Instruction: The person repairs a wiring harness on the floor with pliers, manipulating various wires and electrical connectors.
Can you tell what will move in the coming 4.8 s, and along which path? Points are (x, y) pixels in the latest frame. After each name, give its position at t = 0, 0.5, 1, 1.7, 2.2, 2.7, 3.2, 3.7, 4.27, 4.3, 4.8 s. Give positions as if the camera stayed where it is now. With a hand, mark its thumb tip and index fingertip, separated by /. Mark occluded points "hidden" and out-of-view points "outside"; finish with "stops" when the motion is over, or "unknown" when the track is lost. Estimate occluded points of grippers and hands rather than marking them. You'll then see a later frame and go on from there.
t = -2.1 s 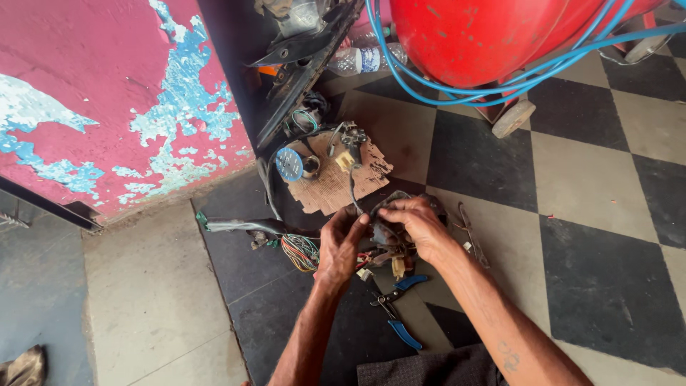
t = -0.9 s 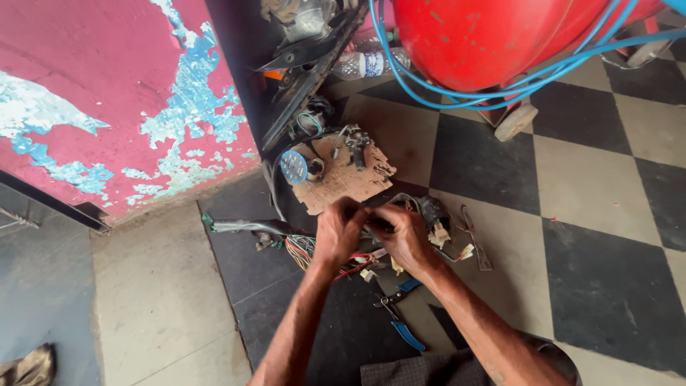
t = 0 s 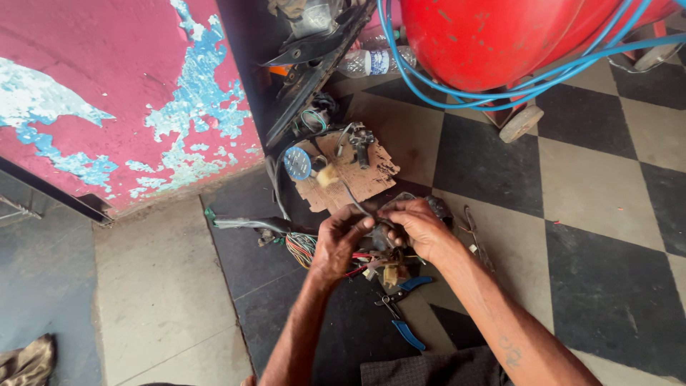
wiring harness with connectors: (377, 240) (380, 241) (379, 242) (372, 235) (374, 237) (357, 244) (359, 250) (358, 256) (356, 251) stops
left hand: (370, 222)/(373, 212) (383, 230)/(379, 224) (378, 226)/(376, 227) (356, 202)/(350, 204) (350, 206)/(362, 197) (329, 215)/(320, 191) (343, 238)/(353, 242) (343, 249)/(344, 240) (353, 243)/(352, 233) (353, 243)/(353, 234) (353, 231)/(354, 224)
right hand: (385, 214)/(381, 217) (382, 213)/(380, 214) (379, 205)/(378, 211) (394, 215)/(391, 209) (396, 228)/(392, 221) (377, 229)/(371, 226) (372, 240)/(364, 235) (370, 233)/(368, 238) (381, 224)/(369, 226) (381, 225)/(369, 226) (370, 232)/(365, 222)

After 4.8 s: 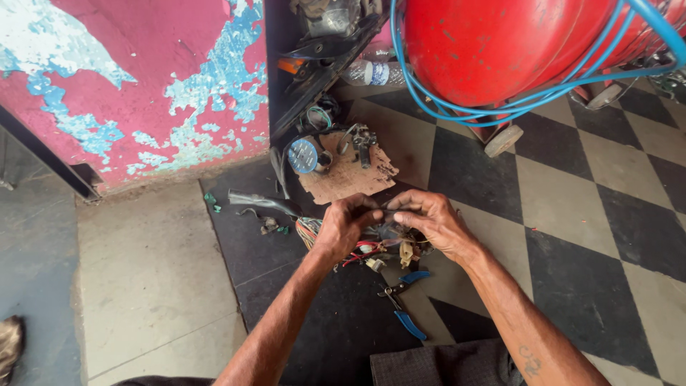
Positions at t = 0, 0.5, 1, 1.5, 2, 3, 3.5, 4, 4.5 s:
left hand: (380, 215)/(379, 210) (369, 206)/(376, 213) (370, 206)/(373, 190) (374, 203)/(373, 208) (373, 203)/(378, 222) (376, 206)/(384, 218) (376, 207)/(384, 218) (382, 208)/(380, 215) (374, 212)/(377, 204)
right hand: (396, 217)/(390, 208) (398, 219)/(393, 209) (402, 213)/(396, 196) (395, 212)/(392, 203) (394, 204)/(390, 205) (398, 196)/(394, 202) (403, 202)/(404, 200) (388, 206)/(386, 210) (392, 207)/(395, 211)

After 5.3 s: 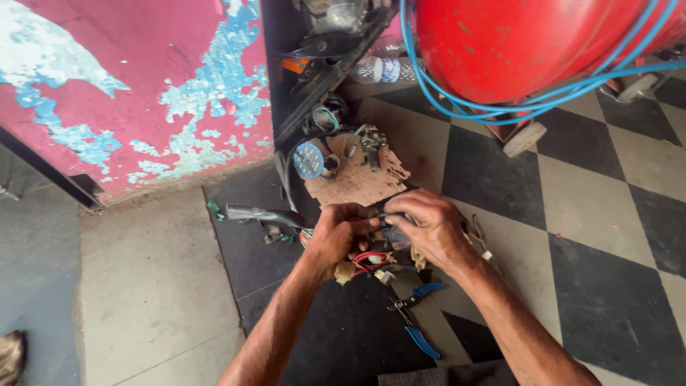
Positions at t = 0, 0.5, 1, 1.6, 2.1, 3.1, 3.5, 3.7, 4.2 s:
left hand: (377, 221)/(377, 222) (373, 222)/(379, 215) (368, 218)/(371, 211) (379, 222)/(376, 216) (371, 229)/(368, 230) (369, 211)/(371, 211) (367, 214)/(364, 216) (362, 218)/(363, 218) (362, 219)/(359, 221)
right hand: (389, 219)/(388, 208) (390, 219)/(391, 219) (399, 208)/(396, 205) (391, 231)/(382, 224) (399, 234)/(390, 228) (386, 210)/(382, 216) (376, 210)/(372, 213) (383, 206)/(376, 208) (377, 211)/(376, 199)

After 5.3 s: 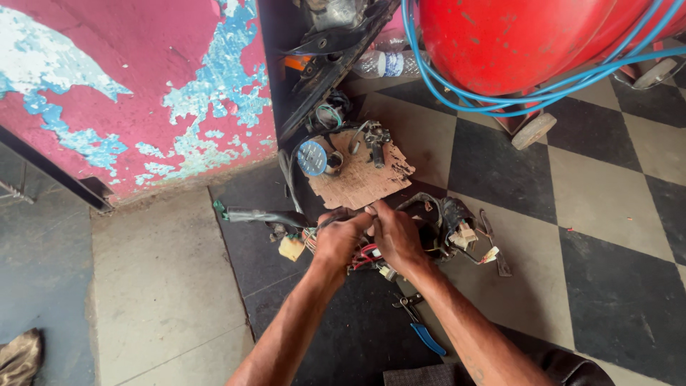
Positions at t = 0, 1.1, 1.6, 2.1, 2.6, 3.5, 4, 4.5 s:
left hand: (370, 218)/(366, 227) (360, 221)/(361, 230) (363, 218)/(366, 222) (364, 206)/(364, 217) (347, 203)/(356, 210) (353, 202)/(370, 209) (373, 215)/(372, 214) (371, 211)/(371, 214)
right hand: (376, 215)/(374, 218) (375, 223)/(380, 206) (376, 217)/(376, 207) (376, 210)/(373, 212) (390, 201)/(390, 204) (380, 225)/(378, 215) (378, 223)/(378, 211) (382, 217)/(377, 216)

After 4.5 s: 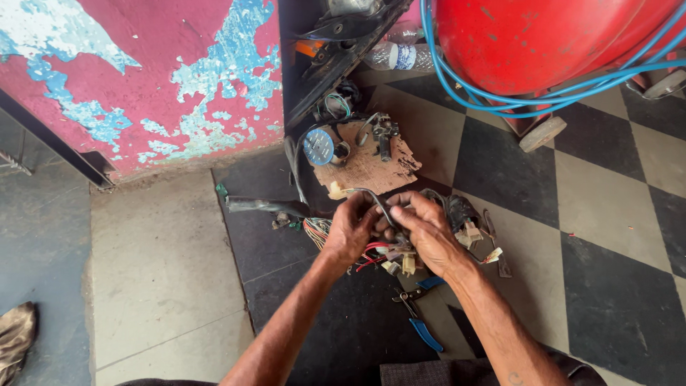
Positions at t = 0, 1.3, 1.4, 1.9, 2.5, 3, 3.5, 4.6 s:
left hand: (381, 205)/(381, 209) (380, 195)/(374, 204) (380, 191)/(374, 200) (381, 200)/(381, 196) (381, 209)/(385, 197) (381, 201)/(381, 199) (394, 209)/(391, 200) (373, 200)/(382, 204)
right hand: (392, 212)/(388, 210) (392, 206)/(392, 201) (387, 209)/(387, 204) (391, 224)/(385, 208) (396, 213)/(393, 205) (392, 206)/(389, 196) (396, 202)/(395, 204) (390, 212)/(384, 205)

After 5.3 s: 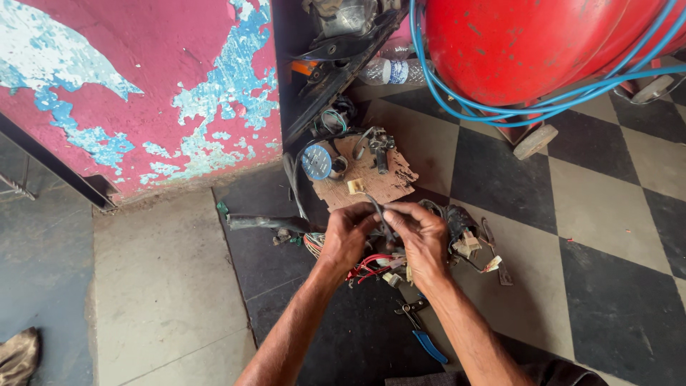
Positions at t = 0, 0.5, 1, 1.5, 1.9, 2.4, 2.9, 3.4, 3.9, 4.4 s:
wiring harness with connectors: (384, 247) (382, 244) (382, 247) (387, 244) (398, 250) (386, 250) (396, 248) stops
left hand: (380, 218)/(384, 218) (378, 210)/(380, 218) (386, 224)/(385, 220) (377, 207)/(385, 213) (389, 218)/(394, 226) (375, 214)/(377, 225) (377, 227)/(384, 223) (393, 229)/(394, 223) (391, 218)/(391, 221) (396, 229)/(397, 221)
right hand: (389, 216)/(386, 208) (392, 208)/(390, 212) (374, 215)/(373, 213) (386, 207)/(384, 206) (389, 209)/(387, 211) (386, 214)/(378, 201) (387, 217)/(392, 221) (390, 208)/(401, 220) (399, 211)/(404, 210) (388, 206)/(384, 199)

